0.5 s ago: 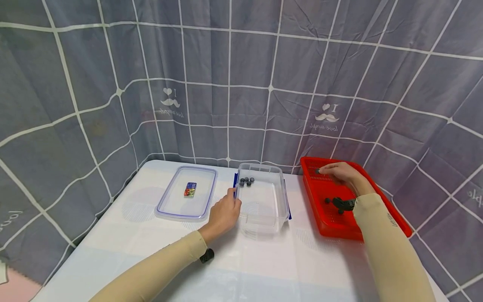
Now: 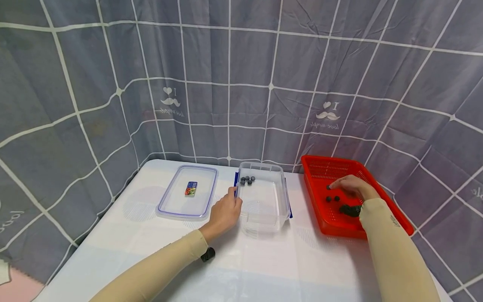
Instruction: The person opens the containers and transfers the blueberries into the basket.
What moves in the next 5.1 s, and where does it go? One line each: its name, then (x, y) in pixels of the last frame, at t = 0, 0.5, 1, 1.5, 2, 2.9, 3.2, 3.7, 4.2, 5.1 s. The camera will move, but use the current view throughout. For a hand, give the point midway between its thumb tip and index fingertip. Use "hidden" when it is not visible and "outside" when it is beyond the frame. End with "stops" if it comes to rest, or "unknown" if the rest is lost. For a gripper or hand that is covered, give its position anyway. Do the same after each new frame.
blueberry: (328, 187) (334, 199) (337, 206) stops
right hand: (328, 187) (338, 199) (341, 198) (317, 176) (295, 165) (257, 164) (254, 168) (253, 172) (251, 172) (247, 182)

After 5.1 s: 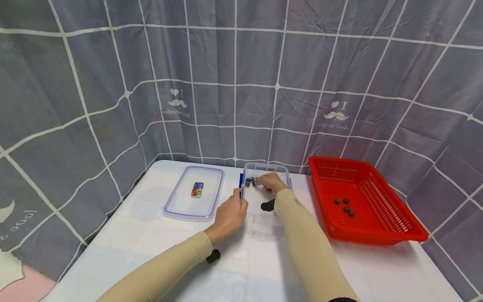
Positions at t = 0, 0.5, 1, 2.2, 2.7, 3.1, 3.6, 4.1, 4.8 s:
blueberry: (254, 184) (254, 184) (253, 185) (253, 178) (259, 168) (270, 166) (290, 168) (312, 172) (336, 188)
right hand: (254, 183) (253, 185) (252, 185) (250, 178) (257, 168) (269, 166) (290, 167) (313, 171) (336, 189)

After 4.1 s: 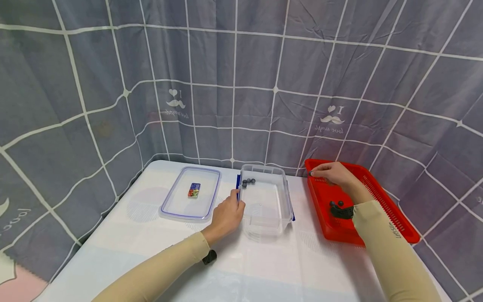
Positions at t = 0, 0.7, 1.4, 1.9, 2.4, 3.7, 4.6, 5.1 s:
blueberry: (309, 174) (331, 190) (338, 203) hidden hidden (338, 207) stops
right hand: (310, 173) (331, 191) (339, 203) (332, 192) (314, 176) (260, 172) (248, 180) (244, 184)

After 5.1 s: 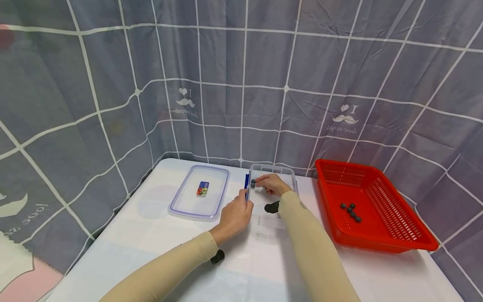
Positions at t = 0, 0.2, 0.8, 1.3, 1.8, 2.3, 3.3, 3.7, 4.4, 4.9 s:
blueberry: (253, 185) (253, 185) (253, 185) (253, 185) (254, 185) (254, 182) (276, 160) (293, 157) (331, 169) (345, 184)
right hand: (253, 184) (252, 185) (253, 186) (251, 187) (252, 185) (254, 183) (275, 162) (293, 158) (331, 170) (344, 186)

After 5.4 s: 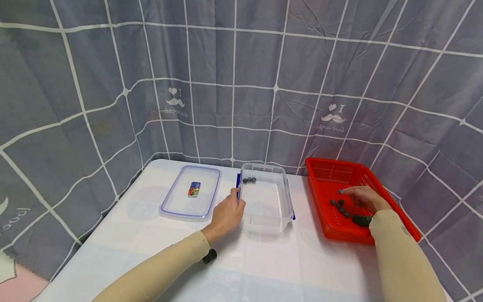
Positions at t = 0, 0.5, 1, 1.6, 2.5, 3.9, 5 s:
right hand: (339, 195) (335, 187) (314, 169) (287, 164) (260, 169) (253, 182) (249, 182)

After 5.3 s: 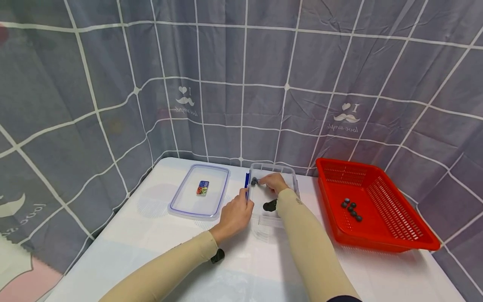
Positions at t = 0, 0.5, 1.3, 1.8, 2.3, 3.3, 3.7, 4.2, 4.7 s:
blueberry: (260, 182) (260, 180) (278, 166) (304, 166) (328, 175) (346, 201) (340, 207) hidden hidden
right hand: (257, 183) (259, 182) (276, 166) (303, 166) (329, 175) (348, 200) (336, 185) (311, 170) (285, 167)

